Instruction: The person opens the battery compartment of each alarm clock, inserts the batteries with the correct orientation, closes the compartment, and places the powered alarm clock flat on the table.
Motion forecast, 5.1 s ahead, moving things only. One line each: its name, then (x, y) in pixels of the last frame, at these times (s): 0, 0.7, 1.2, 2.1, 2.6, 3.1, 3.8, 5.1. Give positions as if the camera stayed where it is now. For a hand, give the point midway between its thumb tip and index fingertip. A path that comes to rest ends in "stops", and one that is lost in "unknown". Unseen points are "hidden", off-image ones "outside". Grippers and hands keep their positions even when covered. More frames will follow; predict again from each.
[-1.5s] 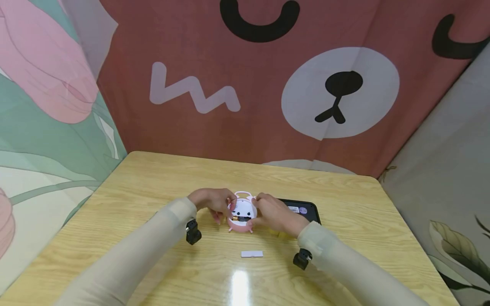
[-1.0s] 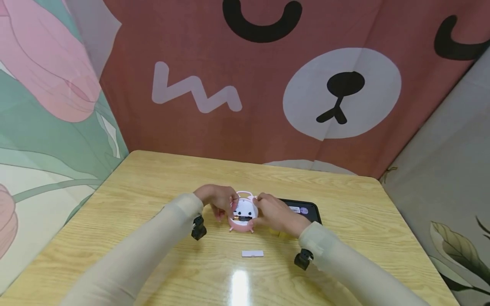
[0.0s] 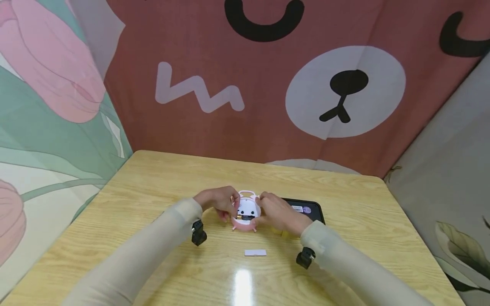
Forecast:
right hand: (255, 214) (256, 218) (260, 219) (243, 203) (243, 202) (243, 204) (246, 205) (257, 206)

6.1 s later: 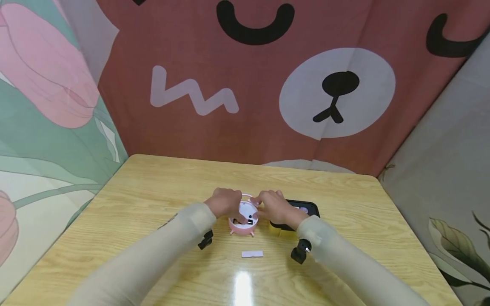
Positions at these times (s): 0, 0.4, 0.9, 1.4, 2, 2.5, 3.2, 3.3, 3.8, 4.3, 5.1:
white battery cover: (252, 254) (252, 254) (252, 254) (252, 254) (252, 254) (249, 253) (247, 236) (246, 233) (245, 221) (242, 219) (241, 225)
left hand: (243, 216) (241, 218) (248, 205) (243, 213) stops
right hand: (253, 209) (253, 209) (256, 214) (255, 241) (255, 257) (255, 257) (256, 245) (256, 241) (255, 225) stops

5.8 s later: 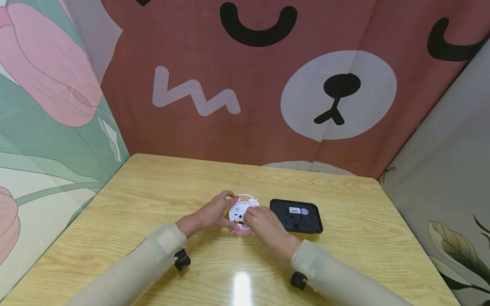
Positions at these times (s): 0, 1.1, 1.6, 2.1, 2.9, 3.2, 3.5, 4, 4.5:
left hand: (241, 212) (241, 212) (242, 212) (242, 212) (251, 210) (250, 213) (248, 213) (250, 211) (256, 209)
right hand: (251, 223) (248, 227) (249, 229) (244, 229) (257, 219) (254, 219) (254, 219) (254, 217) (263, 213)

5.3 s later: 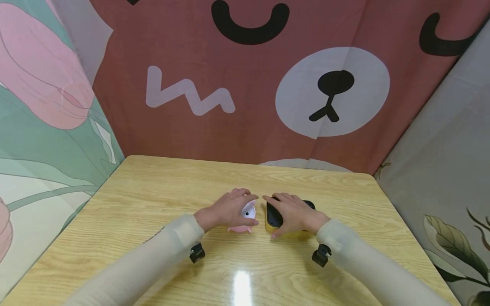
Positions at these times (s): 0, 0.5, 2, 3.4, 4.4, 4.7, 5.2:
pink round alarm clock: (244, 215) (244, 215) (242, 215) (237, 205) stops
yellow rectangular alarm clock: (291, 217) (291, 216) (284, 208) (279, 208) (287, 209) stops
left hand: (260, 211) (261, 213) (262, 212) (266, 212) (273, 215) (273, 216) (275, 218)
right hand: (268, 217) (270, 215) (273, 195) (279, 196) (289, 198) stops

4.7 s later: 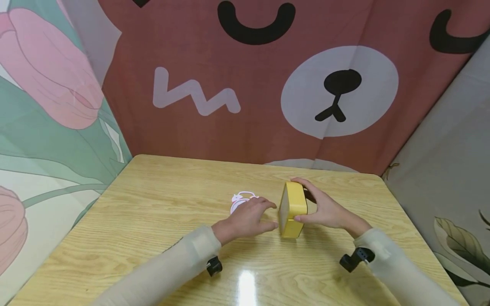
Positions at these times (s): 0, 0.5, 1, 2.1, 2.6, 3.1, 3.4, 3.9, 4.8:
right hand: (294, 197) (294, 196) (283, 199) (289, 201) (291, 200) (300, 201) (303, 202) (310, 205) (315, 216)

